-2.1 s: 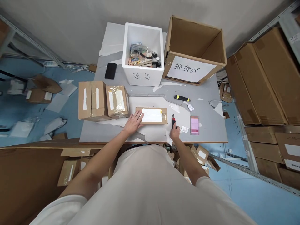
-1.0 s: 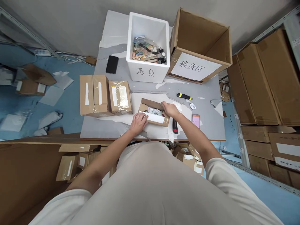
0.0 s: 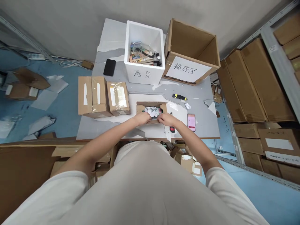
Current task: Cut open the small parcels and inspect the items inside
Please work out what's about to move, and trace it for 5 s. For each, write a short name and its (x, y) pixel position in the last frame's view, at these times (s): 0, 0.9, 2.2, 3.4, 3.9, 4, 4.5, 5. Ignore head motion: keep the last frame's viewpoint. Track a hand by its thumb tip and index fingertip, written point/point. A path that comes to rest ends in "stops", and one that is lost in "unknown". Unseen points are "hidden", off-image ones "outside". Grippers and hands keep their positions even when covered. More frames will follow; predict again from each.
crumpled white paper: (153, 112) (156, 113) (154, 114) (154, 108) (151, 112) (150, 112) (108, 128) (117, 126)
left hand: (150, 121)/(149, 122) (151, 116)/(154, 109) (149, 113)/(155, 111) (153, 110)/(152, 105) (153, 115)/(150, 109) (153, 115)/(150, 110) (108, 131)/(104, 124) (115, 129)/(110, 122)
right hand: (160, 120)/(158, 122) (164, 118)/(162, 119) (150, 121)/(151, 119) (163, 109)/(160, 108) (158, 114)/(159, 112) (158, 115)/(159, 110) (167, 116)/(168, 113) (165, 119)/(166, 116)

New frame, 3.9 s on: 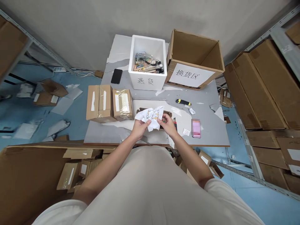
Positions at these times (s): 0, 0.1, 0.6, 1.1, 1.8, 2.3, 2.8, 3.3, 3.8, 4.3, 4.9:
small cardboard parcel with white label: (155, 119) (155, 119) (155, 119) (155, 119) (154, 120) (154, 121) (153, 120) (152, 120) (153, 105) stops
crumpled white paper: (150, 117) (150, 118) (111, 132) (120, 131) stops
green product box: (143, 114) (143, 114) (143, 114) (143, 114) (151, 119) (150, 120) (150, 119) (149, 119) (161, 109) (150, 130) (159, 130)
left hand: (152, 120)/(150, 114) (152, 120)/(150, 115) (110, 135)/(108, 129) (119, 133)/(114, 127) (147, 131)/(149, 130) (146, 131)/(148, 131) (147, 131)/(149, 130) (143, 130)/(144, 130) (143, 114)/(145, 113) (152, 132)/(152, 122) (155, 131)/(155, 124)
right hand: (157, 119)/(159, 117) (157, 120)/(159, 116) (167, 122)/(168, 118) (166, 124)/(166, 121) (162, 121)/(160, 118) (163, 126)/(159, 117) (153, 125)/(153, 117) (154, 122)/(151, 117) (175, 116)/(173, 108) (155, 134)/(152, 128) (160, 134)/(158, 124)

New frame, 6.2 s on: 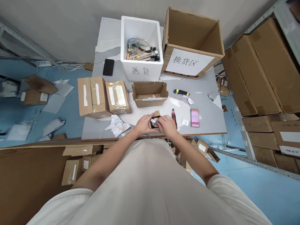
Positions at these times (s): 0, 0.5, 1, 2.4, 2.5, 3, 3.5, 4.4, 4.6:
green product box: (154, 122) (153, 123) (154, 123) (161, 126) (161, 126) (161, 126) (161, 126) (153, 124) (153, 124)
pale blue bottle: (154, 122) (153, 122) (159, 119) (159, 104) (159, 105) (163, 103) (160, 106) (164, 114) (162, 116)
left hand: (157, 131)/(155, 113) (156, 130)/(155, 114) (158, 132)/(152, 111) (156, 128)/(148, 116) (157, 128)/(148, 116) (146, 119)/(153, 114) (148, 121)/(152, 115) (158, 128)/(154, 116) (157, 128)/(154, 118)
right hand: (158, 123)/(157, 122) (155, 125)/(155, 117) (171, 121)/(169, 112) (170, 89)/(169, 82) (170, 89)/(169, 82) (176, 89)/(172, 77) (171, 92)/(171, 84) (170, 113)/(175, 103) (165, 118)/(168, 109)

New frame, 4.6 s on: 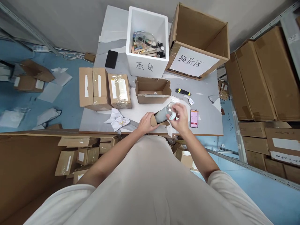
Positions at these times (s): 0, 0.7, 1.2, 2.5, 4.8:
pale blue bottle: (165, 114) (157, 120) (157, 119) hidden hidden
left hand: (158, 125)/(156, 115) (154, 128)/(154, 115) (152, 126)/(152, 116) (156, 124)/(156, 120) unknown
right hand: (168, 116)/(171, 107) (159, 126)/(159, 121) (154, 122)/(159, 118) (158, 124)/(155, 116) (166, 103)/(166, 98)

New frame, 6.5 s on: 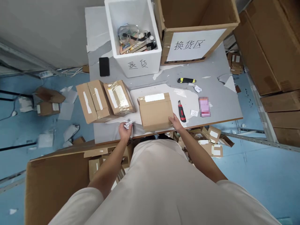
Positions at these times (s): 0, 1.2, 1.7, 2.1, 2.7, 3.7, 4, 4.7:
small cardboard parcel with white label: (156, 112) (212, 146) hidden hidden hidden hidden hidden hidden
small parcel wrapped in shiny tape: (120, 97) (120, 97) (120, 97) (120, 97) (129, 102) (155, 112) (155, 110) (156, 113)
left hand: (132, 124)/(128, 124) (209, 141)/(203, 137) (153, 113)/(150, 109) (108, 119)/(121, 119) (112, 118)/(123, 110) (142, 123)/(141, 118) (144, 123)/(144, 121) (142, 115)/(143, 118)
right hand: (169, 118)/(170, 111) (217, 161)/(217, 163) (179, 107)/(177, 106) (117, 78)/(121, 76) (130, 83)/(132, 87) (171, 120)/(170, 112) (167, 119)/(167, 113) (170, 113)/(169, 114)

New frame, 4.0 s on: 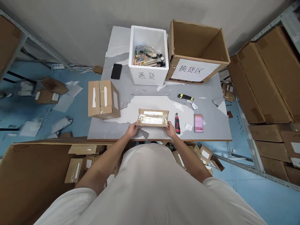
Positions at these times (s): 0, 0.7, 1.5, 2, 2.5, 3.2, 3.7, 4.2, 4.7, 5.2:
left hand: (141, 127)/(141, 125) (141, 119)/(141, 122) (141, 127)/(141, 126) (143, 122)/(142, 122) unknown
right hand: (163, 128)/(164, 123) (166, 122)/(165, 123) (167, 128)/(166, 125) (168, 120)/(167, 124) (167, 132)/(166, 124) (167, 121)/(166, 124) (167, 119)/(164, 121) (165, 133)/(165, 125) (168, 121)/(168, 122) (167, 120)/(166, 123)

